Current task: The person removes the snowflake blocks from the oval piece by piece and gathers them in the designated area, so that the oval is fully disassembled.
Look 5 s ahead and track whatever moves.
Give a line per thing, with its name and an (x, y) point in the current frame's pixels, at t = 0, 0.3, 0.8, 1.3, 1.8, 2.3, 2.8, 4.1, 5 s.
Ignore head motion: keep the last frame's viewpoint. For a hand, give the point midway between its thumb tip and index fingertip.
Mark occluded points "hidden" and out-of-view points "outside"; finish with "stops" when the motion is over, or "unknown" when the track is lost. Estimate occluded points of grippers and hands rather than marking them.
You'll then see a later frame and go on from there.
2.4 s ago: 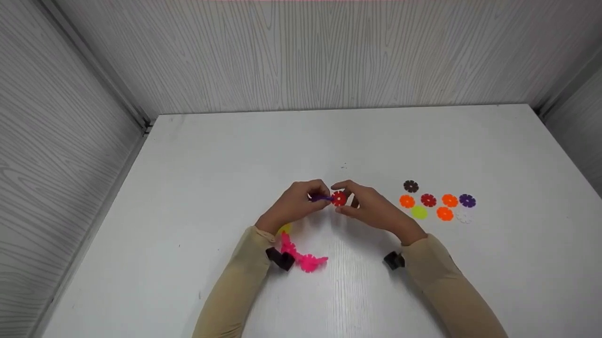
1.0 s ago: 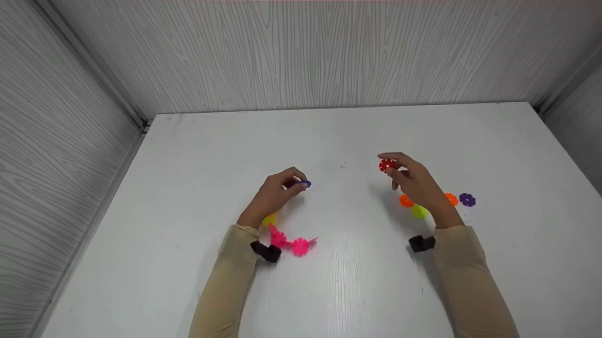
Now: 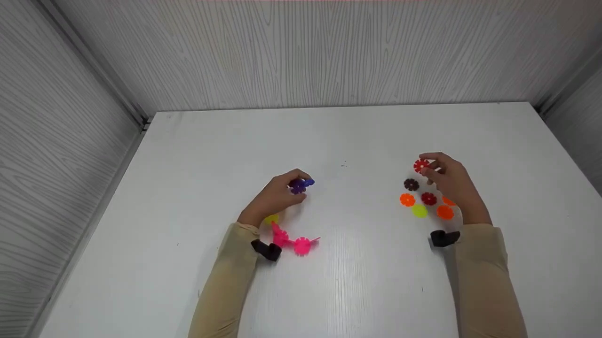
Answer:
chain of colorful snowflake blocks: (275, 226) (275, 226) (280, 227) (277, 225) (279, 226) (283, 228) (286, 227) (290, 227) (293, 228)
red snowflake block: (421, 166) (435, 166) (440, 174) (438, 181) (437, 185) hidden hidden (438, 184) (438, 184)
blue snowflake block: (308, 183) (309, 183) (314, 184) (317, 189) (320, 190) (322, 187) (325, 187) (337, 197) (341, 198)
purple snowflake block: (297, 187) (300, 187) (304, 188) (307, 190) (310, 192) (311, 190) (313, 190) (325, 196) (328, 198)
left hand: (305, 186) (305, 185) (306, 186) (310, 189) (311, 190) (310, 189) (313, 188) (323, 194) (325, 195)
right hand: (417, 158) (430, 159) (436, 167) (434, 174) (433, 175) (411, 162) (386, 163) (331, 196) (334, 196)

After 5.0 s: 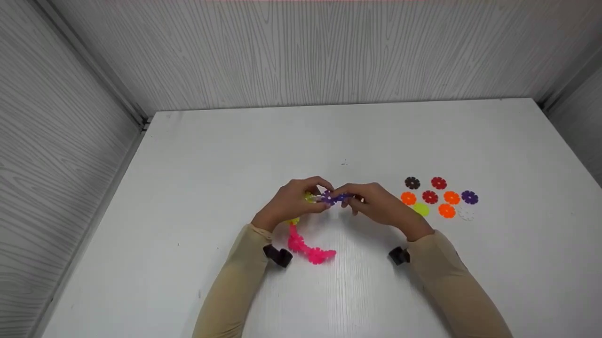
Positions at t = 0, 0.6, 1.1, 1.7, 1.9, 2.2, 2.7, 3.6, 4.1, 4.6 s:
blue snowflake block: (341, 197) (376, 173) (384, 170) (392, 168) (393, 171) (393, 175) (392, 181) stops
purple snowflake block: (328, 197) (318, 191) (320, 192) (321, 194) (321, 194) (320, 195) (322, 195) stops
right hand: (335, 195) (368, 169) (376, 164) (385, 162) (388, 165) (390, 169) (389, 175) (387, 170) (375, 170) (356, 178)

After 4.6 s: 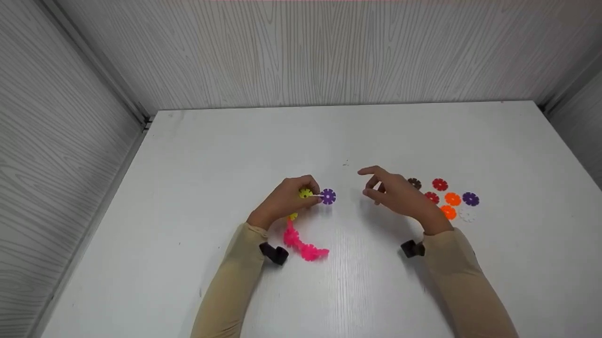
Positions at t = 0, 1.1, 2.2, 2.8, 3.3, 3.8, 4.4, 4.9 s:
chain of colorful snowflake blocks: (290, 223) (296, 223) (300, 226) (278, 218) (283, 219) (284, 219) stops
purple snowflake block: (327, 196) (337, 200) (343, 208) (381, 187) (383, 185) (388, 182) (391, 188) (392, 196)
white snowflake block: (317, 195) (325, 196) (330, 202) (304, 191) (309, 195) (311, 195) stops
neon yellow snowflake block: (306, 193) (313, 194) (318, 199) (293, 189) (299, 192) (301, 194) stops
left hand: (315, 194) (323, 195) (326, 202) (300, 190) (308, 194) stops
right hand: (357, 179) (332, 203) (338, 208) (374, 187) (377, 182) (382, 177) (385, 183) (388, 190)

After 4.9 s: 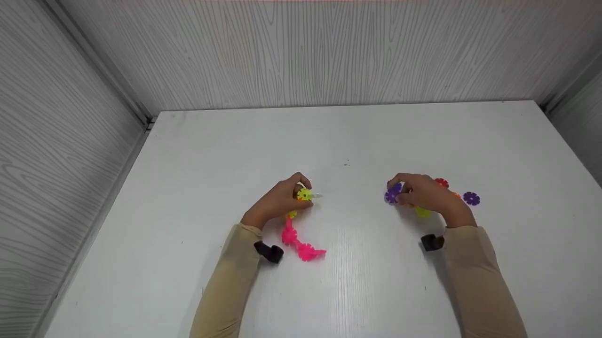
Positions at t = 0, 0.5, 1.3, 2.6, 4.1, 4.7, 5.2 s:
chain of colorful snowflake blocks: (289, 221) (291, 223) (288, 221) (301, 224) (306, 223) stops
white snowflake block: (316, 195) (317, 195) (322, 197) (338, 203) (342, 205) stops
neon yellow snowflake block: (305, 194) (305, 195) (311, 194) (327, 199) (331, 201) stops
left hand: (307, 192) (308, 194) (313, 191) (324, 197) (329, 199) stops
right hand: (389, 190) (390, 194) (381, 181) (336, 200) stops

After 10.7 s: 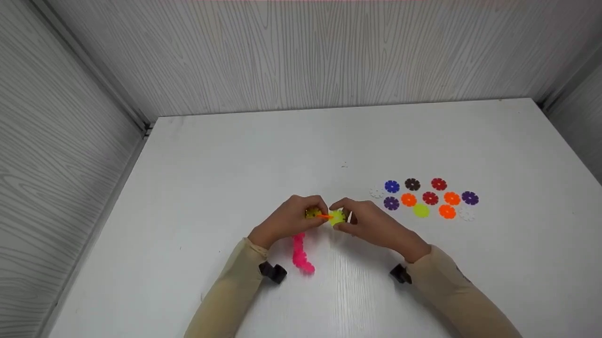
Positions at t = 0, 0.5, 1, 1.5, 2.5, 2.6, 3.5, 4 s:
chain of colorful snowflake blocks: (300, 237) (300, 238) (303, 234) (257, 214) (268, 225) (267, 226) (268, 229) (269, 230)
neon yellow snowflake block: (337, 218) (339, 217) (343, 215) (366, 202) (409, 177) (410, 176) (408, 199) (406, 208)
left hand: (322, 214) (324, 214) (327, 212) (276, 187) (291, 197) (292, 199) (294, 202) (293, 204)

